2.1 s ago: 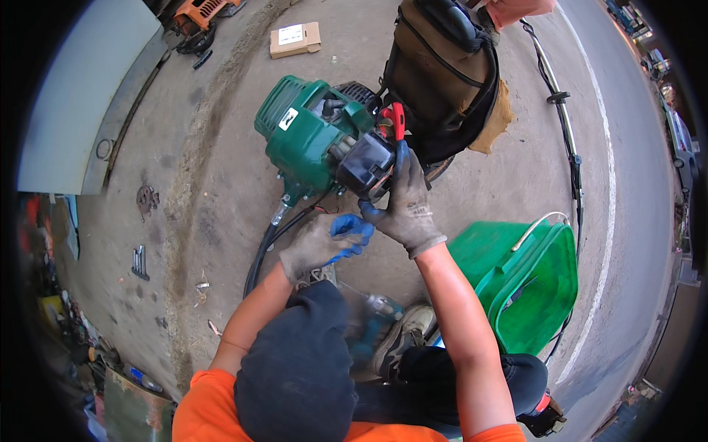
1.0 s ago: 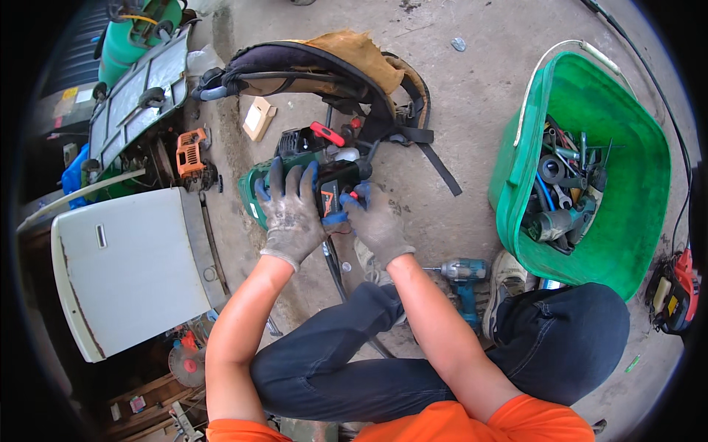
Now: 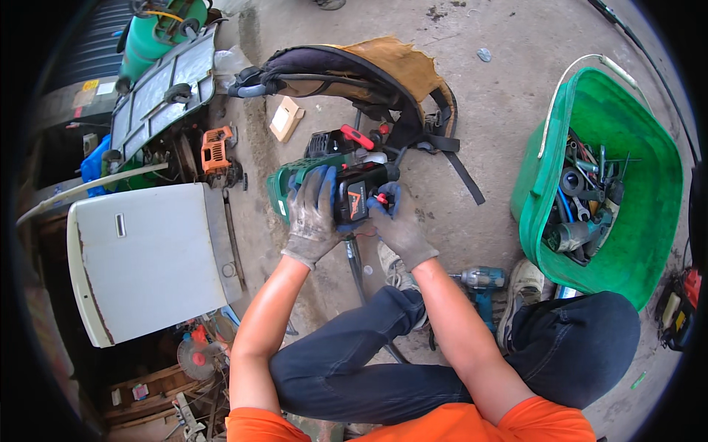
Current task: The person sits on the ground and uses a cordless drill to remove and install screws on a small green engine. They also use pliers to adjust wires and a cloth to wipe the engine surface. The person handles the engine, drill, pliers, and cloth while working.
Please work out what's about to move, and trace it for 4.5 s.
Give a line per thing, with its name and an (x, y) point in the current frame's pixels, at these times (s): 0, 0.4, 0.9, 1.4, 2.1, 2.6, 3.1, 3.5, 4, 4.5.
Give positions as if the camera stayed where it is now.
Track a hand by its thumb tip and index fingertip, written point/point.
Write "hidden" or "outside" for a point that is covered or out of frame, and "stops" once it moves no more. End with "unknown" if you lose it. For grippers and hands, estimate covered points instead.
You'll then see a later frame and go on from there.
black air filter cover with red knob: (358, 196) (355, 196) (382, 189) (410, 185) (417, 188) (417, 180) (405, 146) (390, 155) (393, 159) (390, 178)
black plastic filter grid: hidden hidden hidden (409, 185) (414, 183) (417, 181) (351, 231) (360, 250) (364, 247) (346, 234)
left hand: (355, 222)/(331, 171) (356, 225)/(322, 173) (363, 231)/(346, 183) (374, 228)/(372, 193) (392, 221)/(399, 184) (341, 212)/(344, 178) (327, 214)/(340, 195) (350, 234)/(362, 216) (351, 235)/(357, 222) (325, 226)/(322, 212)
right hand: (369, 205)/(380, 192) (379, 199)/(385, 184) (393, 192)/(390, 159) (430, 187)/(402, 173) (432, 180)/(404, 172) (433, 164)/(395, 163) (410, 136)/(388, 137) (388, 138)/(372, 139) (392, 151)/(377, 143) (382, 164)/(385, 161)

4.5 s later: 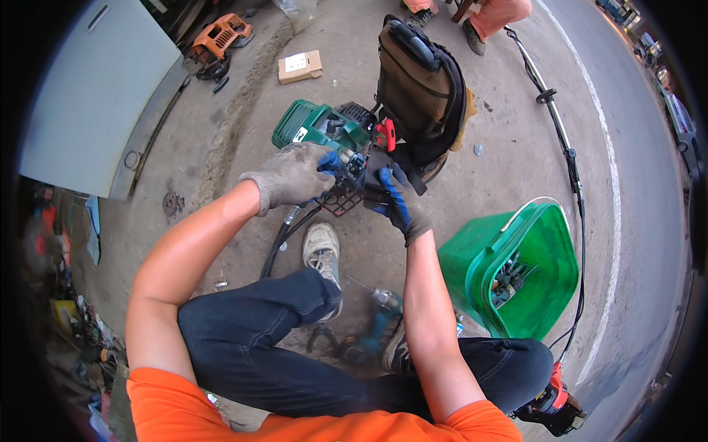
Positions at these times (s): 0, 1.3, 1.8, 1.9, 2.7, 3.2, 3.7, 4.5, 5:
black air filter cover with red knob: (379, 180) (379, 179) (397, 176) (398, 174) (387, 175) (394, 171) (398, 170) (397, 170) (407, 170)
black plastic filter grid: (341, 199) (357, 187) (361, 203) (363, 204) (367, 189) (378, 181) (381, 172) hidden hidden
left hand: (332, 180)/(328, 166) (364, 205)/(353, 202) (370, 205)/(359, 202) (371, 207)/(360, 202) (368, 206)/(362, 196) (375, 204)/(359, 195) (371, 196)/(369, 182) (369, 178)/(384, 167) (375, 188)/(392, 175)
right hand: (389, 166)/(379, 165) (388, 173)/(389, 161) (412, 163)/(391, 162) (413, 158)/(390, 162) (395, 172)/(396, 153) (410, 172)/(391, 161) (416, 169)/(390, 159) (418, 162)/(387, 152) (428, 156)/(397, 149)

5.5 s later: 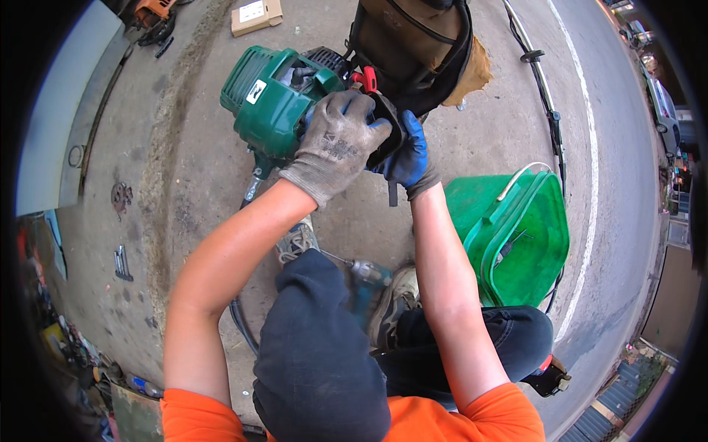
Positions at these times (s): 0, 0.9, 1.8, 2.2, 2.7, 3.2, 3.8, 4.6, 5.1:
black air filter cover with red knob: (386, 128) (379, 125) (389, 124) (386, 123) (382, 124) (377, 128) (375, 128) (361, 138) (347, 137)
left hand: (367, 139)/(381, 126) (378, 189)/(390, 157) (391, 166)/(376, 137) (396, 162)/(386, 139) (387, 157)/(370, 139) (382, 179)/(371, 148) (386, 206)/(373, 153) (321, 162)/(337, 107) (313, 154)/(332, 105)
right hand: (409, 110)/(368, 104) (412, 110)/(373, 102) (418, 105)/(374, 109) (412, 102)/(369, 109) (409, 103)/(367, 107) (406, 106)/(367, 107) (402, 114)/(368, 114) (376, 141)/(370, 118) (351, 152)/(372, 124)

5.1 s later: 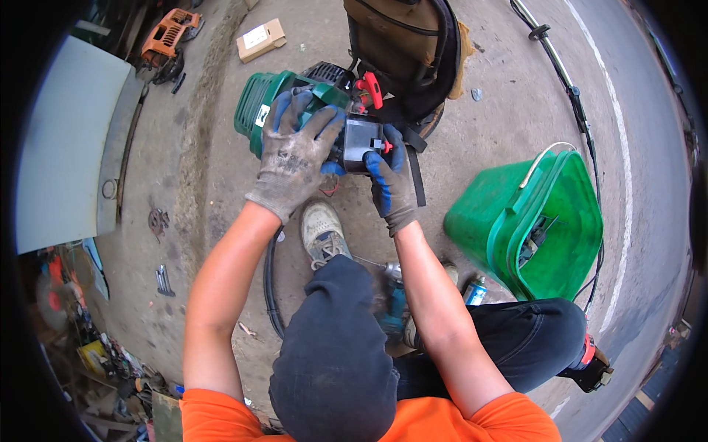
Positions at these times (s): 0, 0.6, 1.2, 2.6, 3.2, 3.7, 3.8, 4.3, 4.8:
black air filter cover with red knob: (363, 144) (353, 144) (348, 140) (350, 141) (356, 147) (365, 146) (361, 143) (355, 142) (353, 143)
left hand: (330, 165)/(340, 116) (338, 179)/(341, 110) (325, 174)/(338, 110) (324, 170)/(340, 110) (344, 184)/(356, 111) (362, 172)/(367, 114) (359, 167)/(361, 112) (362, 167)/(356, 115) (360, 166)/(354, 115)
right hand: (367, 158)/(386, 127) (354, 170)/(371, 116) (349, 167)/(371, 116) (345, 162)/(376, 118) (350, 171)/(384, 111) (376, 162)/(376, 157) (370, 158)/(372, 153) (372, 148)/(372, 154) (363, 151)/(361, 154)

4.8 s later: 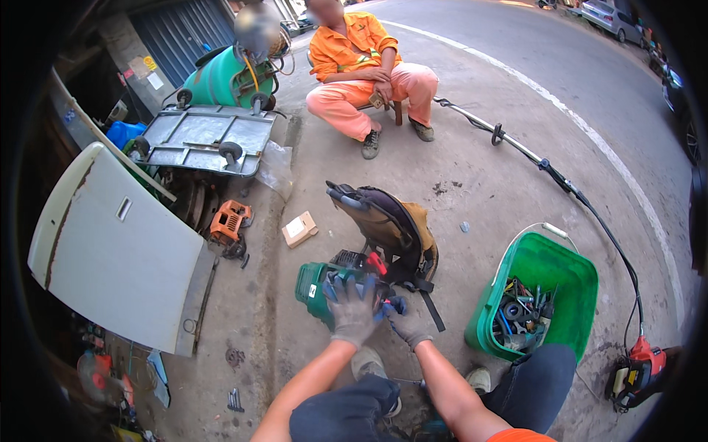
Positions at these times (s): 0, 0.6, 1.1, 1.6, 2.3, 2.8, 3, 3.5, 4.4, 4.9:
right hand: (387, 300)/(387, 303) (382, 302)/(382, 305) (378, 302)/(379, 292) (389, 294)/(392, 289) (386, 308)/(386, 298) stops

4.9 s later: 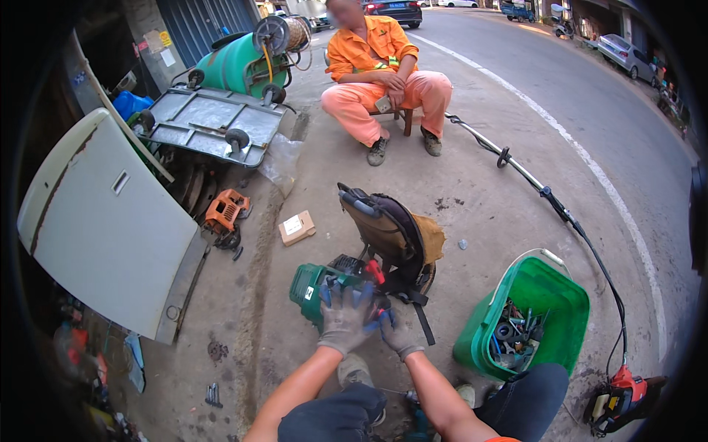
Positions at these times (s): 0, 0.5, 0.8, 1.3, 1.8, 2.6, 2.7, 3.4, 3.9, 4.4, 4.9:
black air filter cover with red knob: (373, 305) (359, 304) (356, 303) (359, 303) (356, 305) (361, 303) (360, 305) (363, 304) (360, 303) (366, 306) (373, 301)
left hand: (376, 325)/(369, 286) (370, 318)/(341, 283) (368, 318)/(338, 291) (368, 319)/(337, 292) (369, 321)/(338, 296) (374, 316)/(340, 290) (374, 317)/(340, 290) (374, 319)/(342, 291) (370, 318)/(339, 290) (374, 320)/(345, 293) (382, 318)/(351, 290)
right hand: (382, 313)/(382, 309) (388, 303)/(378, 323) (379, 300)/(378, 317) (378, 313)/(385, 307) (378, 311)/(378, 316) (379, 313)/(382, 306) (379, 313)/(381, 307) (382, 305)/(378, 314) (377, 306)/(377, 311) (382, 316)/(389, 312) (387, 317)/(386, 307)

